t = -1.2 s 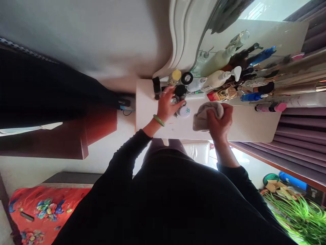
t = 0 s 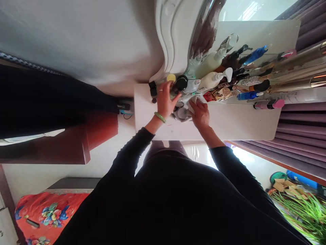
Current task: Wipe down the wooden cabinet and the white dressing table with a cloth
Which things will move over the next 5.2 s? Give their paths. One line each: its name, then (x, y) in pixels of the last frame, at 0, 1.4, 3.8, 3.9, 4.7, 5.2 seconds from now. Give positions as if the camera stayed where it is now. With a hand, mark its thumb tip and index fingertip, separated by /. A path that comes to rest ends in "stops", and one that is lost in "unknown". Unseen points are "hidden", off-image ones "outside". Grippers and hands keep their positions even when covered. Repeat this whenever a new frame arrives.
grey-beige cloth: (194, 103) (206, 102) hidden hidden (220, 100) (221, 101)
red and gold perfume bottle: (217, 95) (199, 107) (201, 93) stops
slim cosmetic tube: hidden hidden hidden (222, 99) (212, 99) (213, 96)
left hand: (180, 94)/(173, 81) (192, 111)/(197, 97) unknown
right hand: (192, 112)/(188, 100) (203, 111)/(200, 101) unknown

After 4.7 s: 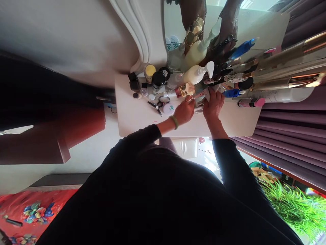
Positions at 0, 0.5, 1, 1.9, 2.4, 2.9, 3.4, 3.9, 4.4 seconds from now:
grey-beige cloth: (205, 97) (206, 98) (206, 97) (214, 101) (218, 103) (216, 107) (220, 106) (230, 107) (227, 108)
slim cosmetic tube: (198, 96) (198, 92) (198, 92) hidden hidden hidden (200, 89) stops
left hand: (191, 107)/(195, 102) (192, 106)/(195, 97) (189, 109)/(192, 98) (215, 95)/(220, 91) (219, 96)/(219, 94) (216, 96)/(221, 92) (218, 101)/(221, 100) (217, 103)/(222, 98) (214, 101)/(215, 97)

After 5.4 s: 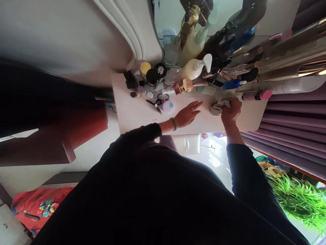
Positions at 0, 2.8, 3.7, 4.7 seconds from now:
grey-beige cloth: (220, 106) (229, 99) (235, 101) (223, 103)
left hand: (192, 114)/(198, 114) (138, 122)/(135, 113) stops
right hand: (220, 110)/(221, 104) (253, 85)/(255, 85) (250, 94)/(251, 86) (235, 99)/(236, 90)

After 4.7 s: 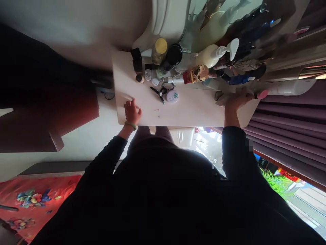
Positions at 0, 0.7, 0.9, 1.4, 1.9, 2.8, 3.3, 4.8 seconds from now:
grey-beige cloth: (224, 98) (195, 97) (196, 107) (199, 102) (209, 121) (177, 114) (156, 110) (146, 107)
black hair clip: (160, 93) (160, 93) (160, 93) (157, 94) (158, 95) (157, 107) (220, 92) (218, 81)
left hand: (139, 110)/(136, 100) (165, 106)/(172, 103) (166, 100)/(173, 96) (163, 103)/(167, 94) (159, 102)/(161, 94) (156, 109)/(156, 97) (156, 118)/(161, 110) (148, 108)/(151, 102)
right hand: (237, 95)/(238, 86) (182, 95)/(183, 87) (186, 108)/(185, 101) (187, 105)/(191, 96) (209, 118)/(215, 116) (162, 110)/(163, 106) (218, 99)/(217, 101) (221, 88)/(208, 93)

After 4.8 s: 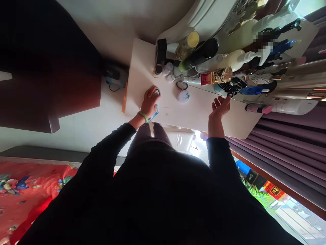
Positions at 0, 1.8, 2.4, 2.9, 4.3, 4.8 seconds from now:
grey-beige cloth: (155, 102) (164, 101) (164, 100) (164, 100) hidden (163, 131)
round white compact with green print: (184, 96) (255, 100) stops
black hair tie: (182, 85) (182, 85) (185, 89) (198, 82) hidden (197, 77)
left hand: (157, 103)/(161, 97) (161, 103)/(165, 100) (159, 103)/(164, 100) (157, 104)/(164, 99) (149, 97)/(151, 92) (149, 110)/(149, 103)
right hand: (233, 95)/(218, 99) (239, 99)/(234, 97) (184, 95)/(184, 95) (194, 87)/(199, 79) unknown

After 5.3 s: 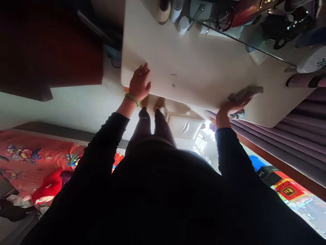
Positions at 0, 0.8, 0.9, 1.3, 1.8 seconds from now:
grey-beige cloth: (243, 97) (197, 87) (190, 86) (154, 56) (156, 68)
left hand: (154, 81)/(153, 73) (100, 100)/(101, 92) (99, 104)/(100, 96) (100, 119)/(100, 112) (96, 114)/(98, 107)

